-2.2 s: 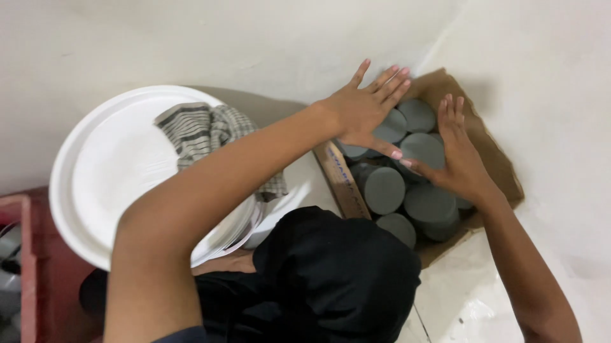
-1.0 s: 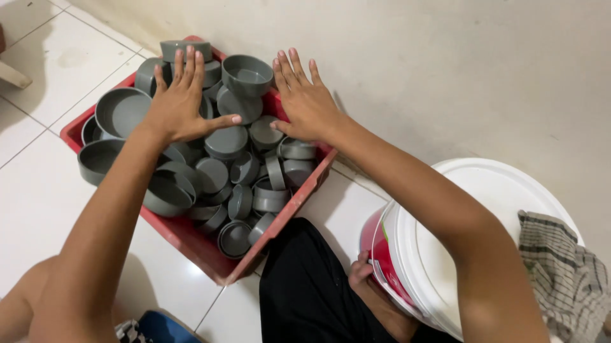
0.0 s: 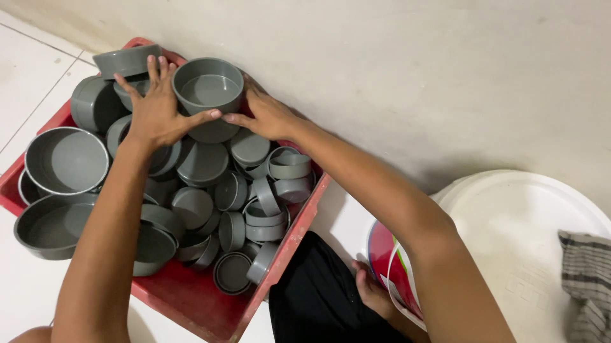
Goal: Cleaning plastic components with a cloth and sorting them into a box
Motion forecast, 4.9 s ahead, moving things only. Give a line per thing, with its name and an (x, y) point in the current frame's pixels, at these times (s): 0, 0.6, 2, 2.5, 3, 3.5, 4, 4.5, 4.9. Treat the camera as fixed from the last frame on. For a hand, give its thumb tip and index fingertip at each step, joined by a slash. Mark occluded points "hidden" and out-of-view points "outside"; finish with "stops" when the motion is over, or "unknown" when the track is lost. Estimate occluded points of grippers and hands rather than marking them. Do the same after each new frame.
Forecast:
round gray plastic cap: (208, 87) (404, 166) (565, 293) (559, 289) (560, 291) (555, 292) (560, 300) (569, 310) (567, 309)
gray checked cloth: (587, 284) (587, 284) outside outside outside outside outside outside outside
left hand: (218, 113)/(170, 61) (428, 239)/(377, 125) outside/(608, 264) outside/(597, 261) outside/(593, 256) outside/(587, 257) outside/(596, 264) outside/(602, 274) outside/(603, 272)
right hand: (225, 117)/(238, 71) (442, 246)/(472, 161) outside/(555, 331) outside/(551, 334) outside/(552, 341) outside outside outside outside

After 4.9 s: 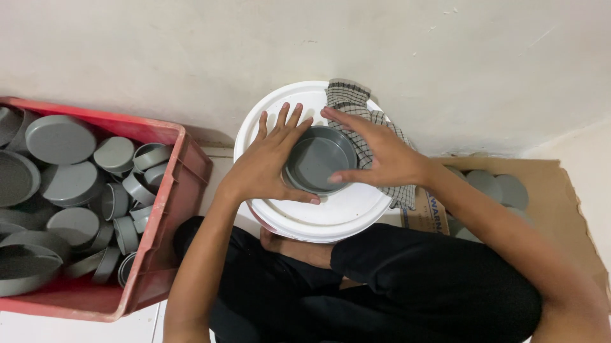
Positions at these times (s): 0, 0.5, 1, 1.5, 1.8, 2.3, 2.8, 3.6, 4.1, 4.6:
round gray plastic cap: (320, 160) (322, 159) (322, 145) (318, 152) (315, 157) (308, 166) (314, 168) (316, 162) stops
gray checked cloth: (369, 136) (369, 136) (369, 136) (369, 136) (369, 136) (357, 140) (378, 150) (374, 156) (366, 143) (369, 157)
left hand: (318, 208)/(313, 121) (306, 203)/(304, 122) (299, 199)/(310, 114) (302, 142)/(284, 111) (294, 151)/(283, 165) (292, 209)/(276, 139) (317, 217)/(307, 125) (313, 202)/(308, 120) (316, 206)/(304, 122) (319, 209)/(305, 121)
right hand: (333, 179)/(328, 110) (343, 198)/(330, 120) (336, 180)/(333, 122) (341, 148)/(344, 124) (338, 153)/(347, 169) (345, 183)/(339, 151) (374, 115)/(377, 111) (297, 191)/(289, 147) (310, 174)/(308, 133) (317, 188)/(317, 141)

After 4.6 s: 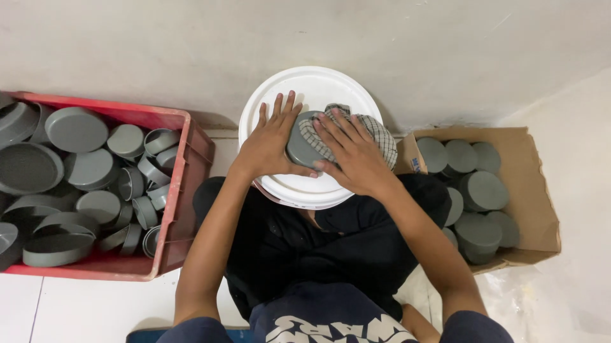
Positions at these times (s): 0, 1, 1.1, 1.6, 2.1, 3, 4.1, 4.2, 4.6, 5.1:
gray checked cloth: (353, 137) (344, 125) (344, 123) (343, 129) (342, 128) (338, 121) (334, 125) (333, 126) (329, 124) (326, 118)
left hand: (316, 180)/(302, 106) (316, 173)/(300, 98) (317, 175)/(300, 98) (317, 173)/(297, 99) (316, 172)/(296, 98) (310, 171)/(290, 100) (313, 170)/(292, 103) (314, 171)/(294, 104) (313, 170)/(296, 105) (309, 168)/(295, 105)
right hand: (315, 163)/(312, 125) (321, 163)/(322, 126) (307, 157)/(313, 113) (321, 155)/(321, 117) (324, 168)/(317, 137) (289, 160)/(287, 120) (300, 145)/(286, 134) (307, 140)/(292, 133) (303, 143)/(288, 135) (290, 156)/(284, 125)

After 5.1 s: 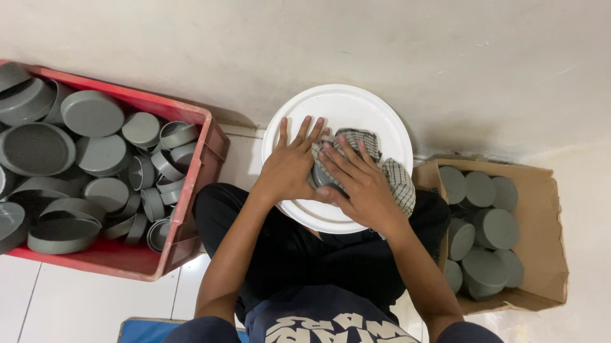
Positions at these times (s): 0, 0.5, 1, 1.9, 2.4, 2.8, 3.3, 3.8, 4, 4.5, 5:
gray checked cloth: (369, 169) (375, 171) (376, 174) (373, 184) (372, 185) (379, 180) (378, 184) (373, 182) (378, 178) (378, 184) (378, 187)
left hand: (334, 201)/(328, 131) (339, 210)/(328, 127) (342, 206)/(330, 124) (329, 201)/(329, 125) (334, 202)/(329, 124) (346, 207)/(332, 124) stops
right hand: (318, 189)/(317, 156) (325, 198)/(336, 150) (337, 189)/(346, 146) (333, 229)/(329, 188) (320, 237)/(320, 181) (332, 196)/(349, 145) (350, 197)/(359, 156) (346, 213)/(352, 171) (331, 196)/(345, 147) (347, 200)/(361, 153) (348, 211)/(356, 168)

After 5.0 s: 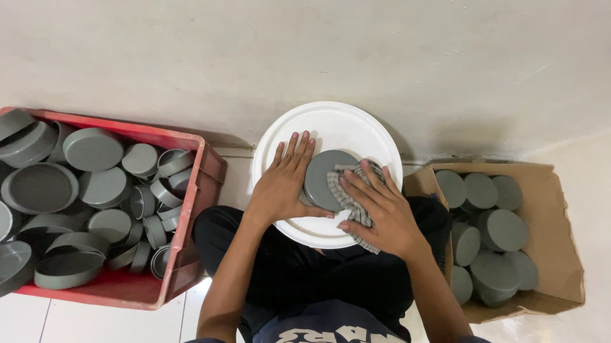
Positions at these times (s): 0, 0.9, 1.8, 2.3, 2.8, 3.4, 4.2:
gray checked cloth: (363, 200) (354, 191) (365, 202) (361, 198) stops
right hand: (336, 226)/(340, 183) (308, 231)/(310, 181) (356, 207)/(342, 189) (339, 220)/(325, 203) (327, 223)/(316, 203) (326, 224)/(317, 198) (345, 197)/(341, 173)

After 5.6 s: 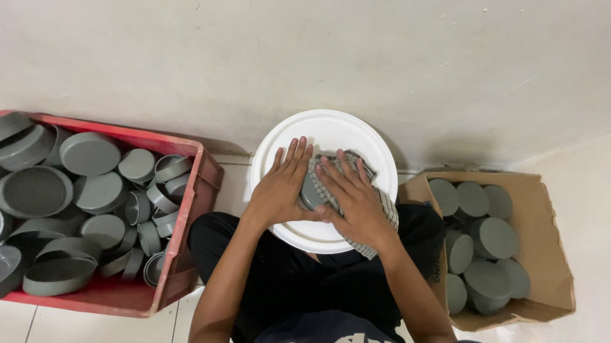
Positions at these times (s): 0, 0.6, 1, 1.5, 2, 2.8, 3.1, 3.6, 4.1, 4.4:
right hand: (312, 207)/(314, 168) (318, 206)/(328, 162) (342, 215)/(329, 197) (325, 225)/(311, 206) (316, 206)/(311, 178) (331, 228)/(322, 208) (325, 199)/(329, 165) (348, 201)/(340, 178) (342, 221)/(329, 201) (322, 197)/(315, 172)

